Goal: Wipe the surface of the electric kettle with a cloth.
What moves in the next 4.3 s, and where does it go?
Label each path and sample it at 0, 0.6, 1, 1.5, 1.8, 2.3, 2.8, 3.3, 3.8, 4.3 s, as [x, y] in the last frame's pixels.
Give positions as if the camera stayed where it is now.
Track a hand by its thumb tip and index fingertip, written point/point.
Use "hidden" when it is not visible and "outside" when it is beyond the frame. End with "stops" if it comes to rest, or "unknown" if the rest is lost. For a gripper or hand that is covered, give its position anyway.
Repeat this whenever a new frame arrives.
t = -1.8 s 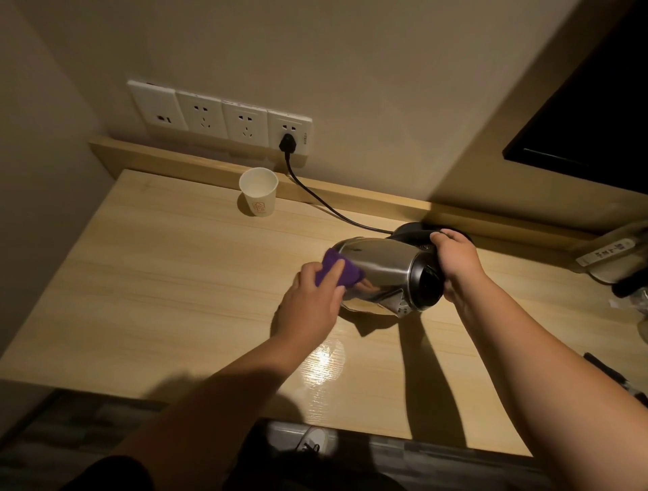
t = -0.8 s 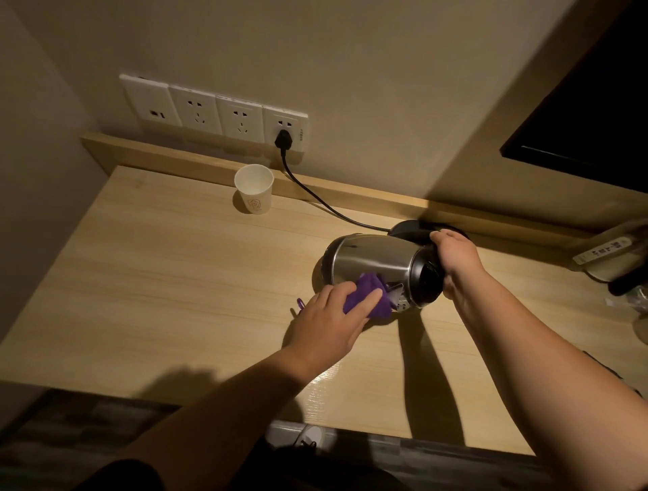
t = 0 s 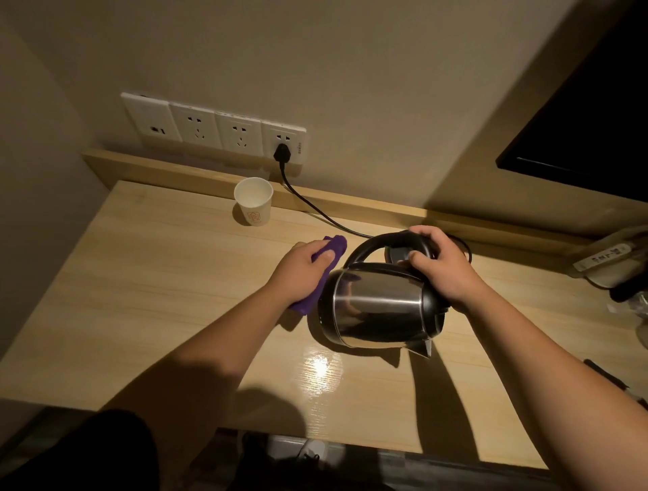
stainless steel electric kettle: [383, 304] [386, 304] [386, 297] [385, 288] [382, 292] [377, 297] [376, 289] [352, 281] [356, 305] [360, 311]
purple cloth: [322, 271] [331, 276] [327, 283] [329, 316] [302, 314] [343, 265] [324, 294] [308, 377] [248, 323] [263, 311]
left hand: [329, 251]/[327, 238] [335, 266]/[333, 262] [331, 299]/[327, 277] [333, 337]/[328, 316] [307, 298]/[308, 285] [352, 250]/[351, 245] [327, 314]/[320, 290] [329, 351]/[327, 345] [261, 296]/[265, 299] [278, 282]/[283, 281]
right hand: [408, 254]/[408, 230] [416, 255]/[416, 232] [422, 248]/[421, 231] [433, 251]/[436, 237] [426, 250]/[428, 229] [414, 246]/[417, 223] [420, 244]/[428, 227] [407, 256]/[427, 249] [413, 273]/[412, 281] [409, 287]/[439, 277]

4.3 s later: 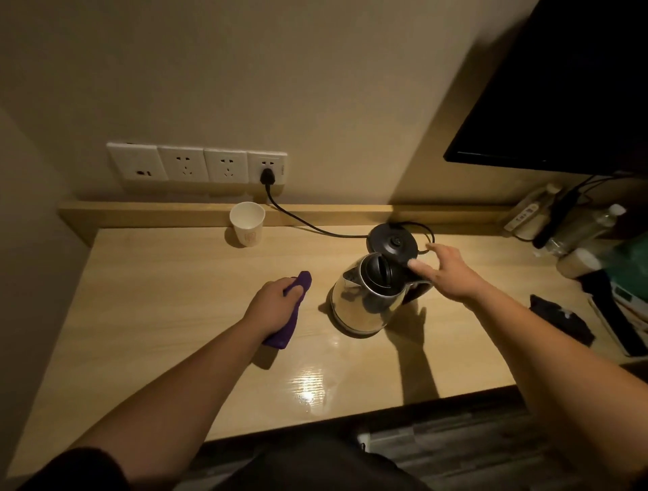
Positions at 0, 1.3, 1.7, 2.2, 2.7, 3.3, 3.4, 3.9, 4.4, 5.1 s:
stainless steel electric kettle: [370, 294] [408, 276] [396, 279] [396, 279] [391, 280] [391, 278] [392, 274] [393, 261] stops
purple cloth: [290, 314] [405, 241] [357, 262] [419, 252] [342, 265] [349, 266] [371, 259] [369, 249] [409, 235] [344, 246]
left hand: [298, 284]/[299, 285] [409, 254]/[398, 241] [358, 251]/[350, 251] [420, 271]/[417, 249] [342, 248]/[334, 246] [349, 248]/[342, 249] [373, 248]/[363, 244] [370, 266]/[362, 248] [409, 256]/[405, 233] [346, 246]/[336, 239]
right hand: [406, 263]/[423, 252] [429, 279]/[432, 283] [431, 287]/[433, 285] [424, 291]/[427, 285] [426, 295]/[429, 287] [421, 289]/[426, 283] [419, 283]/[424, 282] [422, 270]/[421, 276] [413, 256]/[415, 265] [418, 247]/[415, 264]

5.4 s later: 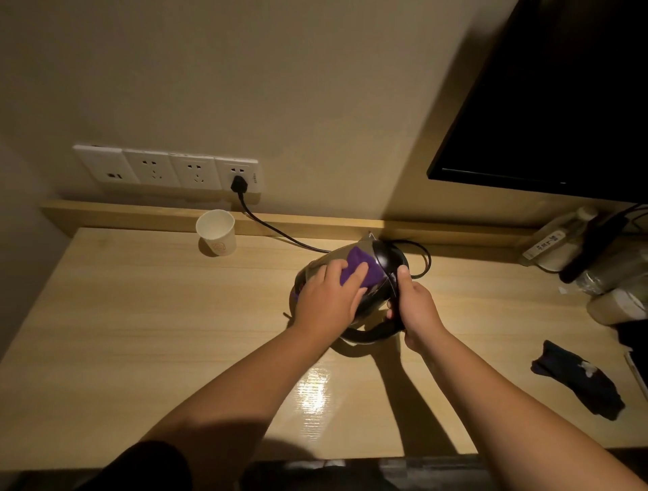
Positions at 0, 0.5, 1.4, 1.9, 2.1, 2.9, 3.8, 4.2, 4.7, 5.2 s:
stainless steel electric kettle: [354, 283] [358, 281] [360, 282] [351, 285] [348, 285] [354, 288] [362, 295] [362, 293] [361, 285] [357, 282]
purple cloth: [361, 267] [320, 269] [361, 278] [355, 304] [336, 310] [256, 299] [305, 299] [308, 296] [330, 308] [336, 341]
left hand: [358, 292]/[356, 264] [321, 286]/[316, 264] [354, 303]/[359, 273] [330, 339]/[356, 300] [310, 343]/[339, 307] [258, 275]/[253, 262] [306, 270]/[308, 291] [309, 286]/[308, 283] [329, 336]/[329, 304] [338, 350]/[342, 328]
right hand: [401, 267]/[383, 290] [409, 271]/[386, 289] [412, 283]/[389, 295] [406, 283]/[382, 299] [403, 278]/[380, 294] [408, 272]/[390, 294] [413, 280]/[405, 299] [411, 277]/[402, 296] [412, 273]/[399, 290] [407, 265]/[400, 283]

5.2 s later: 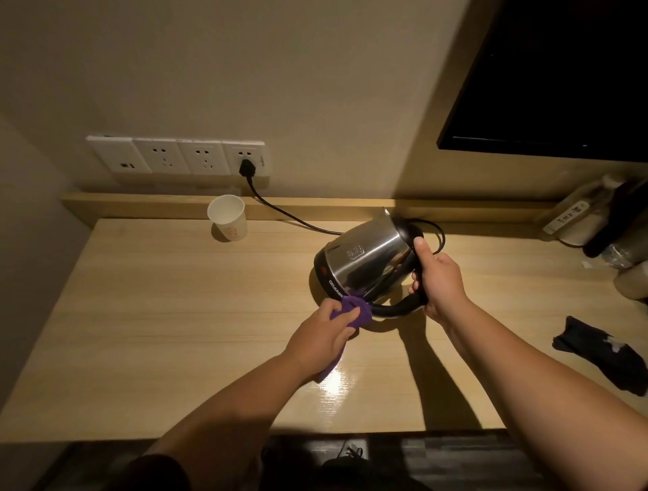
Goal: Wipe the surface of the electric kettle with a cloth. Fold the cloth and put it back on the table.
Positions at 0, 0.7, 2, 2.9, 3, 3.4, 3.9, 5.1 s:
stainless steel electric kettle: [369, 260] [354, 280] [376, 288] [381, 285] stops
purple cloth: [349, 319] [299, 341] [276, 325] [288, 360] [280, 358] [180, 361] [189, 348] [222, 366]
left hand: [351, 328]/[355, 306] [314, 313]/[321, 314] [278, 298]/[290, 315] [299, 335]/[295, 342] [283, 357]/[283, 346] [167, 358]/[175, 349] [157, 347]/[172, 335] [182, 409]/[192, 365]
right hand: [419, 240]/[413, 259] [371, 269]/[390, 273] [414, 284]/[411, 260] [292, 324]/[298, 313] [282, 328]/[288, 320] [216, 355]/[216, 333] [218, 345]/[216, 336] [231, 425]/[246, 371]

